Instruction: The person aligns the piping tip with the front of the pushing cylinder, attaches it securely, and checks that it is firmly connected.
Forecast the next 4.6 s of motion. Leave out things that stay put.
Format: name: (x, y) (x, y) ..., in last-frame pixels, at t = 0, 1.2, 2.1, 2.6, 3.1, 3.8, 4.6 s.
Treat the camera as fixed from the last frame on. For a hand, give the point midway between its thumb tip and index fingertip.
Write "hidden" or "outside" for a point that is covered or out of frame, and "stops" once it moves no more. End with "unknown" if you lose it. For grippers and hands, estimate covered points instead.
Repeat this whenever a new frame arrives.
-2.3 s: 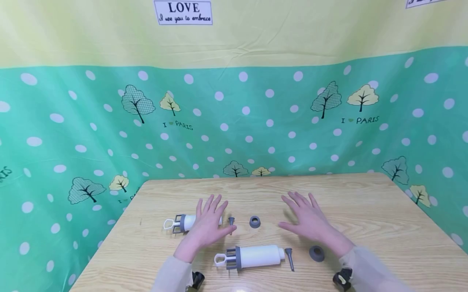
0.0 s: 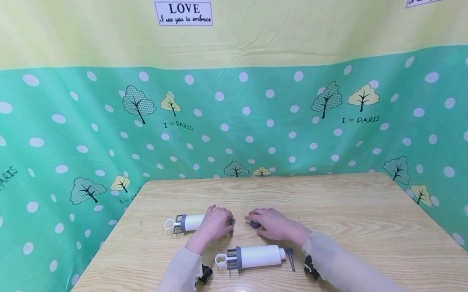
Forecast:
long gray piping tip: (232, 227) (235, 228) (239, 220) (240, 213) (245, 215) (247, 217) (248, 218)
left hand: (230, 225) (230, 222) (234, 216) (233, 210) (238, 214) (240, 215) (243, 219)

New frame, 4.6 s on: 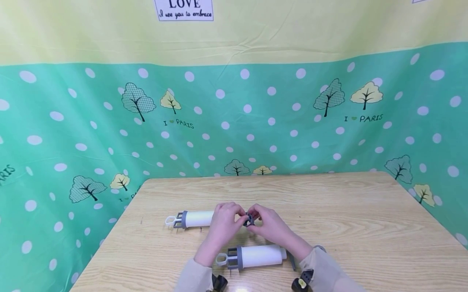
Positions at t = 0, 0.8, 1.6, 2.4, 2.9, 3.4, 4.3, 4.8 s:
white piping cylinder with plunger: (195, 219) (195, 219) (195, 219) (195, 220) (203, 219) (210, 215) (217, 211) (218, 212)
long gray piping tip: (249, 217) (252, 216) (257, 215) stops
left hand: (244, 218) (246, 220) (215, 212) (214, 218) (221, 214) (230, 212) (238, 213) (241, 215)
right hand: (244, 224) (246, 219) (249, 219) (250, 217) (249, 218) (248, 214) (250, 213) (248, 216)

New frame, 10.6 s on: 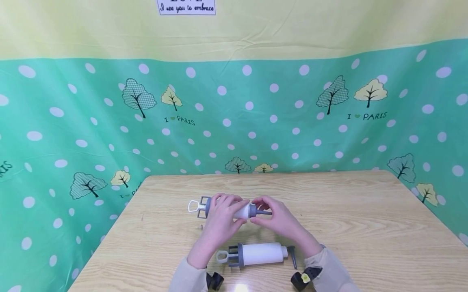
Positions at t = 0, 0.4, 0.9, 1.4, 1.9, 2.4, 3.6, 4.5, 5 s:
white piping cylinder with plunger: (220, 208) (220, 209) (221, 209) (220, 209) (220, 209) (220, 210) (219, 216) (219, 221) (219, 221)
long gray piping tip: (264, 213) (264, 212) (265, 213) (264, 213) (264, 212) (264, 211) (256, 217) (254, 219) (255, 221)
gray screw ring cap: (252, 211) (252, 211) (253, 211) (252, 211) (252, 211) (253, 210) (247, 217) (246, 220) (247, 221)
left hand: (246, 213) (246, 213) (246, 213) (245, 213) (245, 213) (246, 213) (240, 219) stops
right hand: (248, 213) (250, 213) (249, 213) (250, 214) (249, 213) (250, 213) (244, 220) (244, 223) (252, 220)

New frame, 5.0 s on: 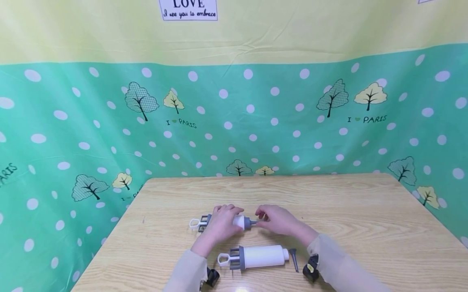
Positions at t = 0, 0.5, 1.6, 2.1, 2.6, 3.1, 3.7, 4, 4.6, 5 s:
long gray piping tip: (295, 260) (295, 260) (295, 260) (296, 263) (296, 262) (289, 245) (284, 223) (283, 224) (288, 227) (291, 229)
gray screw ring cap: hidden (321, 255) (319, 252) (320, 252) (313, 249) (306, 241) (295, 231) stops
left hand: (241, 222) (259, 225) (295, 257) (295, 260) (293, 254) (285, 238) (277, 220) (277, 220) (283, 225) (287, 229)
right hand: (254, 222) (276, 225) (310, 255) (314, 261) (308, 255) (301, 243) (292, 234) stops

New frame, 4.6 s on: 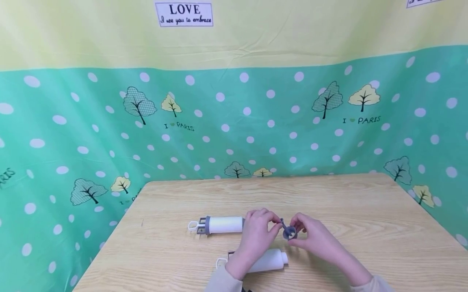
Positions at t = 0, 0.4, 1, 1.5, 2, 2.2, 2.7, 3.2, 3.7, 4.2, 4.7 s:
white piping cylinder with plunger: (257, 261) (257, 261) (257, 261) (257, 261) (257, 261) (254, 258) (252, 258) (247, 247) (246, 233) (247, 232) (249, 230)
long gray piping tip: (284, 227) (288, 228) (292, 230) (292, 231) (291, 230) (291, 233) (291, 239) (290, 235) (293, 232) stops
left hand: (280, 225) (284, 229) (288, 236) (287, 235) (277, 248) (275, 259) (270, 259) (266, 245) (268, 237) (270, 233) (270, 233)

